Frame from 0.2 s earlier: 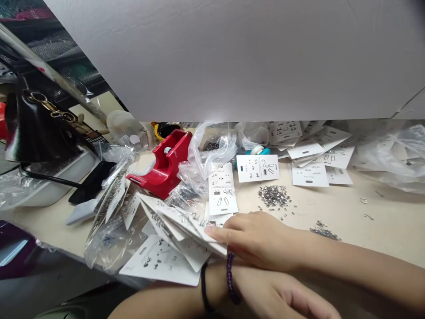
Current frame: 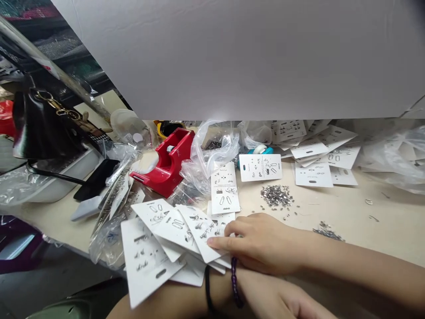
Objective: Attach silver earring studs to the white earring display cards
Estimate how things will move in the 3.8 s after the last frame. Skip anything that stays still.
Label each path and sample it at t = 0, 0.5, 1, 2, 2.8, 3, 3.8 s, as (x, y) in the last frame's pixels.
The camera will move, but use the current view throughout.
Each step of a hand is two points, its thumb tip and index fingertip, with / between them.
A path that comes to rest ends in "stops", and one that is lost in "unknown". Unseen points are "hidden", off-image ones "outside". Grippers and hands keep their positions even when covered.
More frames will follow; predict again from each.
white earring display card: hidden hidden hidden (337, 265) (312, 240) (311, 227) (296, 213)
crumpled clear plastic bag: (197, 179) (197, 179) (191, 168) (163, 115) (417, 182) outside hidden
pile of white earring cards: (178, 241) (194, 218) (197, 213) stops
right hand: (235, 255)/(207, 244) (232, 262)/(205, 223) (203, 167)/(191, 169) (206, 93)/(199, 91) (420, 156)/(408, 140) outside unknown

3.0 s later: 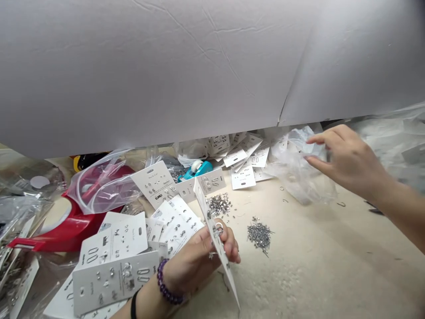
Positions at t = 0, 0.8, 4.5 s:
white earring display card: (216, 241) (211, 229) (213, 238)
left hand: (219, 242)/(223, 244) (214, 231)/(217, 233) (220, 251)/(226, 228)

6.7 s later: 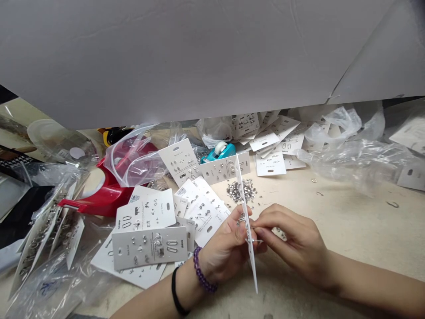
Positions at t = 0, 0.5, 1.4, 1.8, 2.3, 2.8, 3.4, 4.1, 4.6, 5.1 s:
white earring display card: (247, 223) (259, 227) (307, 276) (263, 231) (238, 244) (247, 258) (253, 249) (253, 247) (253, 256) (253, 257)
left hand: (254, 233)/(250, 215) (256, 229)/(256, 218) (244, 214)/(247, 209) (245, 211)/(256, 209) (238, 214)/(242, 217) (243, 220)/(251, 244) (253, 226)/(254, 238) (248, 222)/(248, 231) (249, 226)/(248, 229) (249, 226)/(248, 230)
right hand: (260, 230)/(252, 230) (261, 233)/(260, 241) (279, 229)/(281, 239) (280, 229)/(282, 240) (268, 229)/(266, 240) (256, 218)/(255, 234) (256, 217)/(258, 235) (255, 222)/(259, 240) stops

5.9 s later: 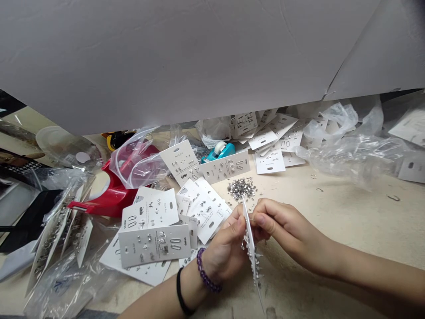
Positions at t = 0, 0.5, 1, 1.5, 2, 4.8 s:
white earring display card: (252, 251) (252, 250) (263, 245) (250, 250) (252, 240) (234, 236)
left hand: (250, 220)/(249, 224) (248, 220)/(248, 226) (250, 220)/(246, 225) (245, 219)/(246, 234) (247, 217)/(248, 228) (242, 216)/(248, 215)

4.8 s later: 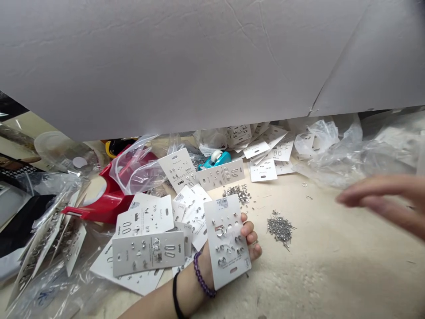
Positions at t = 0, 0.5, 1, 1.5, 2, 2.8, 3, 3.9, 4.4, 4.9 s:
white earring display card: (227, 241) (265, 308) (353, 220) (356, 222) stops
white earring display card: (263, 169) (263, 169) (263, 169) (259, 172) (324, 154) (234, 188) (232, 187) (243, 192) (246, 196) (233, 205)
left hand: (236, 222)/(241, 221) (275, 269)/(278, 275) (257, 234)/(268, 239) (258, 240)/(269, 244) (256, 242)/(261, 230) (236, 211)/(241, 206) (235, 210)/(241, 209) (243, 220)/(250, 208) (248, 224)/(252, 211) (253, 228)/(253, 219)

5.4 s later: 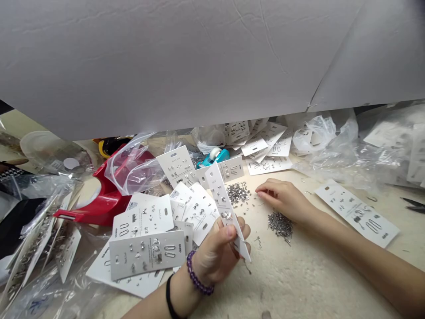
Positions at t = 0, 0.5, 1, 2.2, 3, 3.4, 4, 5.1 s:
white earring display card: (227, 209) (228, 211) (231, 215) (235, 214) (243, 217) (243, 218) (245, 218) (244, 212)
left hand: (236, 230)/(234, 234) (233, 230)/(234, 229) (243, 232)/(246, 236) (246, 229)/(253, 227) (247, 230)/(255, 230) (248, 232)/(256, 231) (252, 232)/(257, 234) (254, 230)/(254, 227)
right hand: (260, 193)/(255, 194) (256, 198)/(256, 203) (249, 224)/(246, 234) (252, 232)/(246, 230) (255, 234)/(254, 239) (254, 237)/(250, 239) (253, 240)/(258, 240) (263, 222)/(260, 226)

